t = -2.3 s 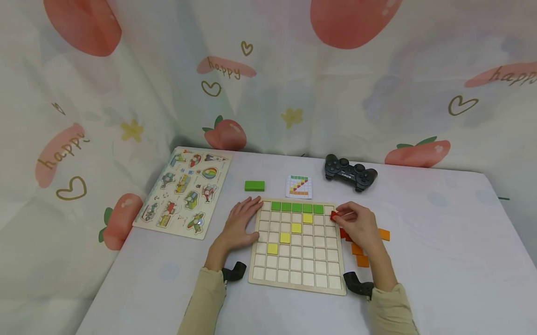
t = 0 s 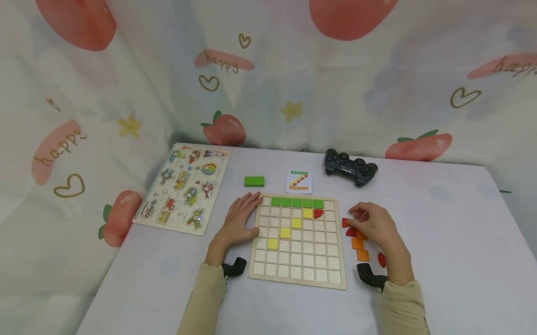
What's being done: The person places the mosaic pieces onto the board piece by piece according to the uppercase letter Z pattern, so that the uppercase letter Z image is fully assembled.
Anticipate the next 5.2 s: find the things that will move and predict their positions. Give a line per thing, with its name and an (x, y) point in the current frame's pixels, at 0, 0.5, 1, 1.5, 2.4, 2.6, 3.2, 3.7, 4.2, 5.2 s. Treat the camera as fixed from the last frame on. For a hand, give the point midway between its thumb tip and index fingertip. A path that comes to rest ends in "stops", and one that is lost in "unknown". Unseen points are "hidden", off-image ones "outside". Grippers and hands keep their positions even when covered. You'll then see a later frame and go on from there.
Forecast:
red quarter-circle tile: (346, 222) (354, 219) (348, 220) (345, 215) (307, 223) stops
red quarter-circle tile: (351, 233) (351, 233) (351, 233) (351, 233) (351, 233) (351, 233) (352, 236) (354, 227) (347, 222) (347, 222)
right hand: (357, 218) (358, 217) (356, 219) (351, 214) (313, 221) (313, 221) (357, 225) (363, 211) (356, 216) (356, 214)

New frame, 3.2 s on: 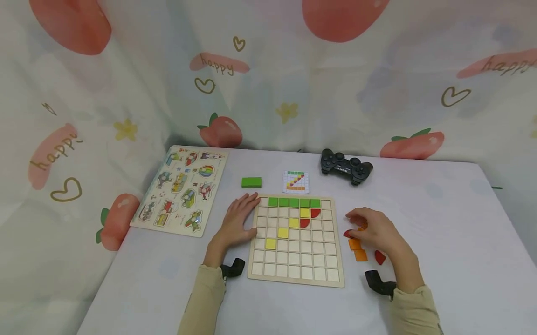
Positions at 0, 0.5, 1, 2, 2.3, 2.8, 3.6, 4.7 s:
red quarter-circle tile: (348, 234) (350, 225) (343, 221) (344, 221) (342, 221) (339, 216) (294, 233) (293, 233)
right hand: (354, 224) (359, 209) (353, 215) (353, 213) (349, 217) (346, 214) (301, 231) (383, 250)

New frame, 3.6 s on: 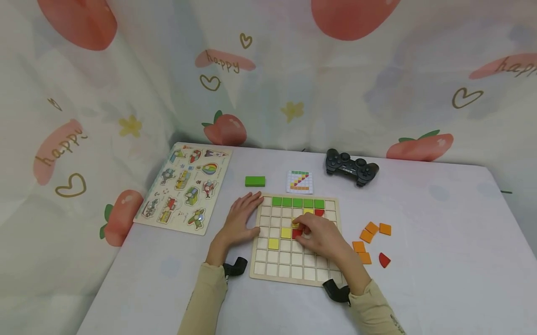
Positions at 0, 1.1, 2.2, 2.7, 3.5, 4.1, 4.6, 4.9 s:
red quarter-circle tile: (384, 260) (386, 260) (379, 248) (338, 229) (324, 227) (323, 224) (288, 240) (288, 244)
right hand: (304, 232) (388, 253) (382, 242) (342, 216) (334, 217) (326, 224) (297, 237) (297, 241)

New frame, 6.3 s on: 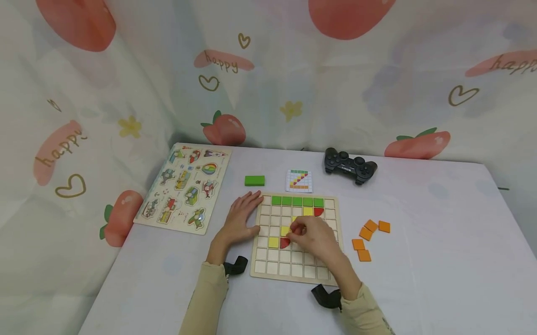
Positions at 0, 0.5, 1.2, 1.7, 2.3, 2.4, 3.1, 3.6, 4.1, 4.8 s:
orange square tile: (384, 226) (384, 226) (382, 225) (329, 224) (275, 254) stops
orange square tile: (371, 225) (371, 225) (371, 225) (371, 225) (371, 225) (371, 225) (371, 225) (369, 221) (360, 217) (328, 228)
right hand: (300, 234) (390, 226) (388, 227) (334, 223) (282, 257) (281, 258) (329, 222) (375, 220) (365, 216) (333, 227)

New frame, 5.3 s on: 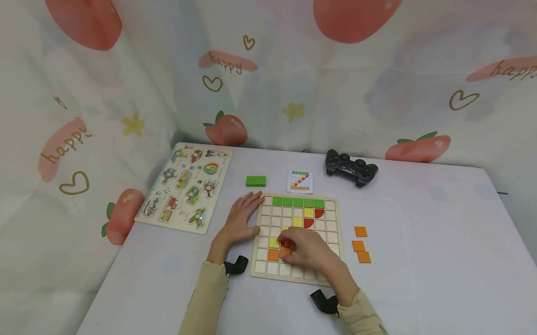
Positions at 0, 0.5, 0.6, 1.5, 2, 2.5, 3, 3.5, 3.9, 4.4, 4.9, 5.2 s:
orange square tile: (361, 232) (361, 232) (361, 232) (360, 229) (325, 237) (298, 257) stops
orange square tile: (358, 246) (358, 246) (358, 246) (358, 246) (358, 246) (358, 246) (358, 245) (357, 244) (359, 231) (354, 236) (345, 236) (312, 254)
right hand: (290, 250) (295, 249) (306, 241) (366, 232) (332, 239) (306, 257) (320, 247) (367, 239) (368, 233) (361, 236) (350, 236) (321, 251)

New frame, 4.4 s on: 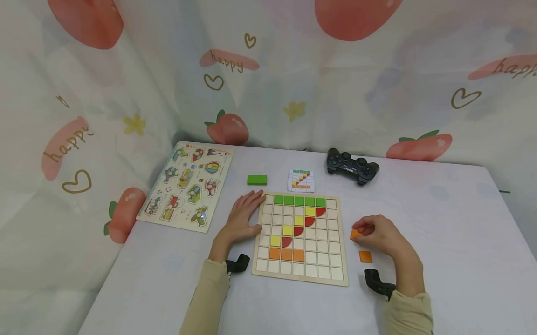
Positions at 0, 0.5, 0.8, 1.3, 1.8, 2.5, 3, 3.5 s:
orange square tile: (355, 234) (346, 234) (313, 253) (311, 257) stops
orange square tile: (365, 256) (365, 256) (365, 256) (365, 256) (365, 255) (355, 230) (327, 251) (323, 258)
right hand: (362, 234) (352, 235) (323, 250) (325, 248) (370, 242) (360, 233) (336, 252) (330, 255)

